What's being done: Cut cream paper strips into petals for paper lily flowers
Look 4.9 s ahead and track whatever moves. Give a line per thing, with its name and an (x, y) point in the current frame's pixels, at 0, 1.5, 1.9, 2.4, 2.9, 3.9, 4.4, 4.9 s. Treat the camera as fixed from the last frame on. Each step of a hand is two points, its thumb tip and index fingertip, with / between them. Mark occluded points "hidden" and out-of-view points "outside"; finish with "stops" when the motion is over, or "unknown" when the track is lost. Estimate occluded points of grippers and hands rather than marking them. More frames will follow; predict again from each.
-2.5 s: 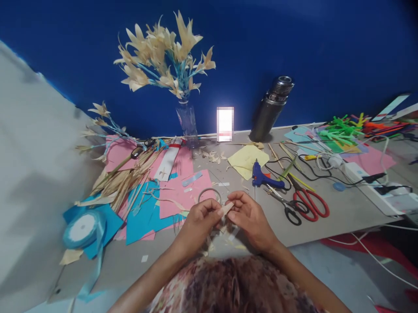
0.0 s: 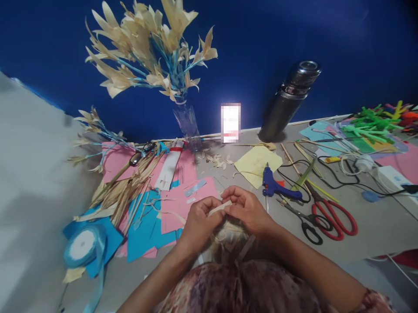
cream paper strip: (220, 208) (224, 214) (221, 211) (226, 211) (220, 211) (225, 225) (223, 227) (220, 219)
left hand: (228, 210)/(221, 216) (228, 217)/(224, 218) (227, 214)/(219, 218) (221, 213)/(218, 219) (214, 216)/(220, 206) (224, 228)/(219, 226) (224, 226)/(219, 228) (225, 220)/(216, 221)
right hand: (224, 211)/(223, 199) (230, 216)/(222, 205) (225, 213)/(221, 203) (233, 201)/(229, 199) (223, 213)/(229, 220) (230, 222)/(228, 220) (228, 223)/(229, 219) (225, 217)/(225, 210)

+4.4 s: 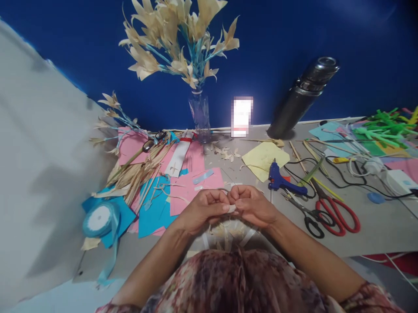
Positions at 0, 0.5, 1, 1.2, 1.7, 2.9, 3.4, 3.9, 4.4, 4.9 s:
cream paper strip: (231, 209) (228, 201) (227, 203) (225, 203) (227, 203) (230, 195) (227, 199) (229, 195) (222, 195) (217, 203)
black-handled scissors: (310, 217) (310, 217) (310, 217) (310, 217) (310, 217) (310, 217) (309, 214) (309, 241) (238, 227) (239, 226)
left hand: (233, 207)/(227, 210) (233, 201)/(224, 204) (234, 210)/(226, 208) (234, 212)/(223, 209) (229, 207)/(224, 207) (226, 205)/(219, 206) (225, 207)/(216, 211) (223, 203)/(219, 206) (218, 201)/(214, 204) (214, 195)/(215, 199)
right hand: (236, 204)/(236, 202) (233, 200)/(232, 195) (235, 200)/(234, 197) (234, 200)/(234, 198) (234, 199)/(237, 199) (309, 199)/(304, 200) (317, 223)/(316, 213) (306, 253)/(294, 233) (233, 241)/(237, 235) (231, 240)/(240, 238)

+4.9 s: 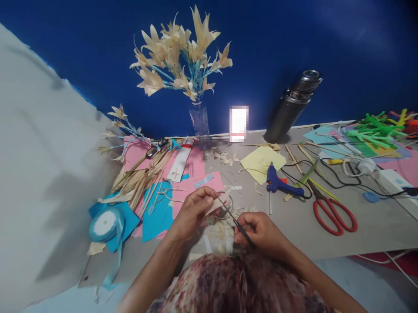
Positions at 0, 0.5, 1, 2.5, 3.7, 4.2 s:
cream paper strip: (217, 203) (218, 203) (242, 210) (235, 210) (234, 201) (229, 197)
black-handled scissors: (238, 226) (233, 220) (261, 196) (258, 199) (258, 199) (250, 204)
left hand: (214, 197)/(215, 201) (227, 194)/(224, 201) (245, 205)/(236, 212) (236, 210)/(238, 211) (240, 208)/(238, 205) (233, 199)/(226, 201)
right hand: (232, 240)/(240, 238) (235, 230)/(250, 231) (247, 212)/(246, 198) (237, 207)/(243, 205) (238, 205)/(245, 199) (235, 215)/(237, 208)

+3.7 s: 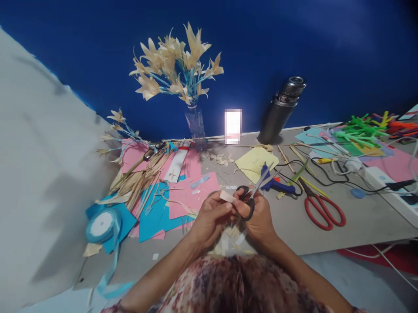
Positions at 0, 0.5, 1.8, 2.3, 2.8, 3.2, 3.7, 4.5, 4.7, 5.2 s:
cream paper strip: (227, 197) (223, 194) (223, 188) (230, 205) (222, 180) (223, 183) (235, 211) (355, 173) (299, 165) (229, 169)
black-handled scissors: (250, 195) (242, 200) (246, 194) (249, 188) (231, 204) (230, 206) (253, 202) outside (347, 173) (253, 173)
left hand: (233, 203)/(231, 202) (226, 195)/(220, 198) (224, 189)/(219, 195) (228, 202)/(224, 206) (223, 182)/(219, 189) (224, 184)/(220, 190) (234, 210)/(228, 213) (240, 206)/(233, 211) (243, 188)/(237, 197) (236, 173)/(234, 171)
right hand: (231, 201)/(238, 196) (228, 210)/(231, 205) (228, 204)/(232, 198) (234, 200)/(237, 197) (225, 214)/(225, 220) (222, 214)/(228, 224) (236, 211)/(238, 204) (349, 179)/(351, 187) (310, 163)/(317, 165) (230, 175)/(235, 174)

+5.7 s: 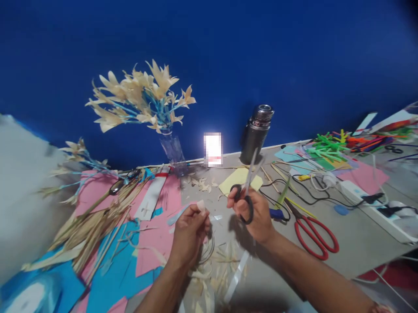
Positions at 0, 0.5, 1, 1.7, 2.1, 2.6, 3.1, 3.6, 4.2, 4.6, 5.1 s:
cream paper strip: (201, 207) (204, 210) (207, 213) (218, 221) (220, 225) (219, 216) (211, 212) (205, 214) (209, 220) (209, 224) (193, 214)
black-handled scissors: (246, 191) (231, 202) (227, 205) (229, 205) (232, 207) (300, 171) (235, 196) (219, 214) (216, 232) (215, 235) (222, 224)
left hand: (208, 212)/(203, 214) (211, 215)/(206, 216) (214, 220)/(209, 221) (224, 226)/(218, 229) (226, 230)/(222, 232) (225, 225)/(219, 226) (217, 219)/(211, 220) (211, 223)/(207, 222) (213, 229)/(210, 226) (214, 233)/(210, 231) (198, 222)/(193, 225)
right hand: (240, 200)/(233, 197) (219, 216)/(223, 215) (220, 214)/(216, 213) (220, 224)/(220, 216) (225, 223)/(224, 217) (295, 173)/(271, 175) (232, 200)/(225, 206) (212, 225)/(219, 232) (209, 251)/(213, 244) (212, 254)/(212, 252) (227, 231)/(216, 232)

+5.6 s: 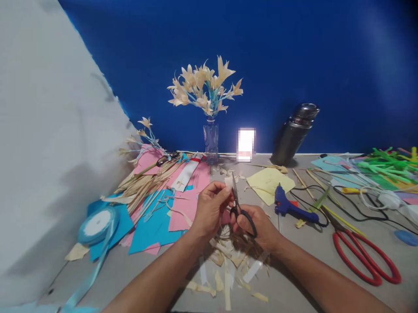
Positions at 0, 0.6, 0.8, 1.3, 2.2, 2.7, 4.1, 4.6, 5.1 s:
cream paper strip: (229, 183) (228, 184) (226, 183) (226, 183) (240, 208) (241, 201) (221, 195) (220, 192) (220, 189)
black-handled scissors: (239, 210) (237, 210) (236, 211) (236, 211) (257, 197) (262, 195) (238, 217) stops
left hand: (233, 189)/(228, 194) (232, 188)/(227, 193) (231, 188)/(225, 194) (231, 188)/(225, 194) (242, 209)/(233, 210) (240, 201)/(234, 203) (220, 192)/(216, 193) stops
right hand: (237, 219)/(234, 228) (235, 218)/(237, 227) (236, 221)/(237, 229) (235, 220)/(236, 231) (243, 210)/(241, 202) (245, 201)/(247, 198) (236, 230)/(245, 243) (234, 228)/(247, 243) (237, 224)/(248, 241)

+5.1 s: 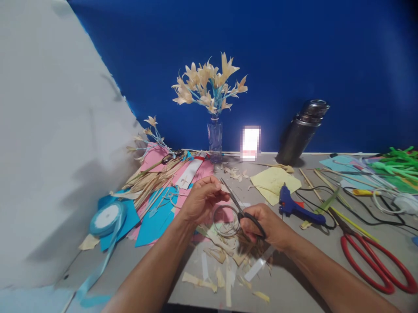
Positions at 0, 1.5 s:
cream paper strip: (223, 187) (246, 197)
black-handled scissors: (242, 214) (270, 187)
left hand: (224, 187)/(218, 188) (245, 200)/(240, 203)
right hand: (240, 222)/(252, 239) (255, 192)/(254, 194)

